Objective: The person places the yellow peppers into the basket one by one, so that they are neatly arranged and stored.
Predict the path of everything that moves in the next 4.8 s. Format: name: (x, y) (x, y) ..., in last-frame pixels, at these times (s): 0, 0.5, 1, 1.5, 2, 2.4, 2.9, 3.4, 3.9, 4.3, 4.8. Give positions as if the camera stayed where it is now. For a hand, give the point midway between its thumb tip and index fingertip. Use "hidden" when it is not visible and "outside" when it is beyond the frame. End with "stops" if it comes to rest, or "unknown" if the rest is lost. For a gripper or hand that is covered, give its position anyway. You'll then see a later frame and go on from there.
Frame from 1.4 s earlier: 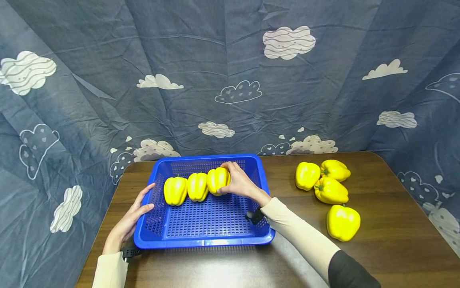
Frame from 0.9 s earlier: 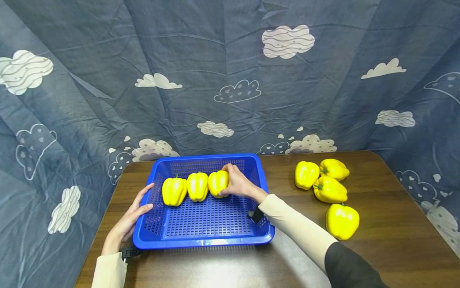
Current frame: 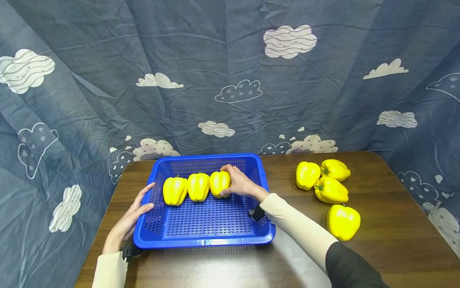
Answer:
right hand: (228, 181) (228, 182) (228, 183) (230, 180) (241, 167) (262, 164) (282, 165) (296, 165) (310, 165) (312, 169) (313, 171)

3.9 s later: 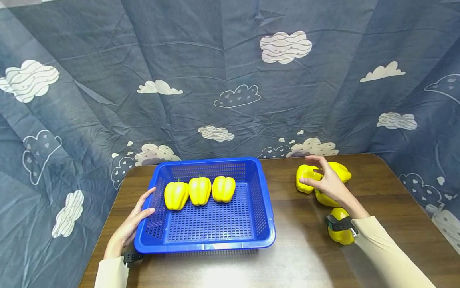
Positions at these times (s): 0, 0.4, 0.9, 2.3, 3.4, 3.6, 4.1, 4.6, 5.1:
yellow bell pepper: (308, 178) (308, 178) (308, 178) (303, 179) (288, 170) (284, 170) (270, 172) (250, 175) (235, 178)
right hand: (309, 168) (312, 172) (312, 173) (308, 177) (294, 170) (291, 170) (277, 172) (258, 176) (243, 178)

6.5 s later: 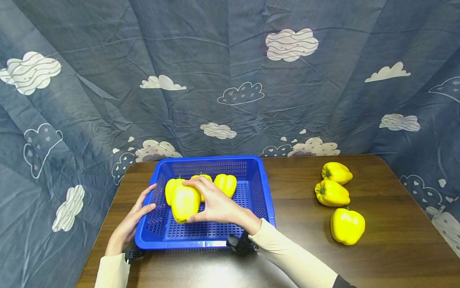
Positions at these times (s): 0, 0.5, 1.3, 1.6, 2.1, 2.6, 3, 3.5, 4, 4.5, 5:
yellow bell pepper: (186, 203) (177, 208) (170, 217) (171, 219) (171, 223) stops
right hand: (193, 201) (183, 207) (177, 215) (177, 217) (178, 220) (180, 214) (186, 208) (199, 201) (214, 196) (236, 192) (258, 185)

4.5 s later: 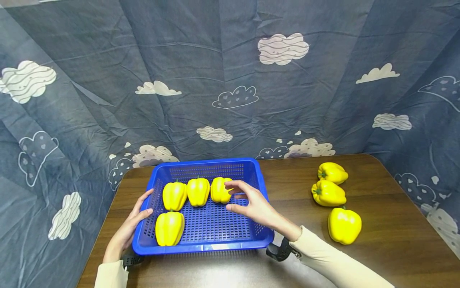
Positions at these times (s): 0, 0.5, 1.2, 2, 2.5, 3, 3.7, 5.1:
yellow bell pepper: (328, 194) (328, 194) (328, 194) (328, 194) (328, 194) (328, 194) (326, 192) (295, 195)
right hand: (232, 194) (255, 187) (281, 180) (306, 175) (318, 178) (328, 184) (328, 189) (299, 188)

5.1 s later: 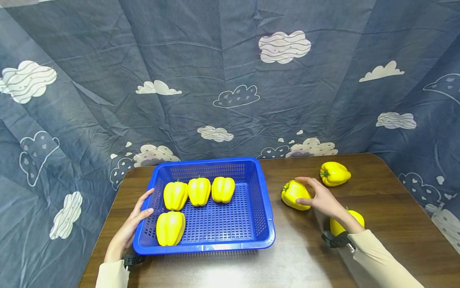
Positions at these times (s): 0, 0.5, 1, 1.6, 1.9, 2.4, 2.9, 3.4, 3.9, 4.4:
yellow bell pepper: (297, 195) (294, 198) (293, 197) (292, 196) (290, 190) (287, 185) (276, 183) (260, 189) (246, 200) (229, 210)
right hand: (301, 189) (301, 195) (298, 195) (297, 194) (295, 188) (293, 182) (284, 180) (267, 186) (251, 196) (234, 206)

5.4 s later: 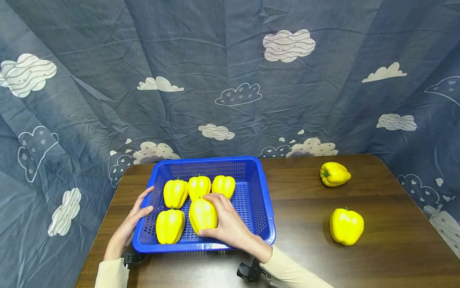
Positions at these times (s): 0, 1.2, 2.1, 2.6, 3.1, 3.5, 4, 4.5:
yellow bell pepper: (203, 217) (194, 220) (195, 223) stops
right hand: (208, 214) (199, 218) (203, 215) (220, 208) (241, 200) (260, 191) (282, 183) (297, 177)

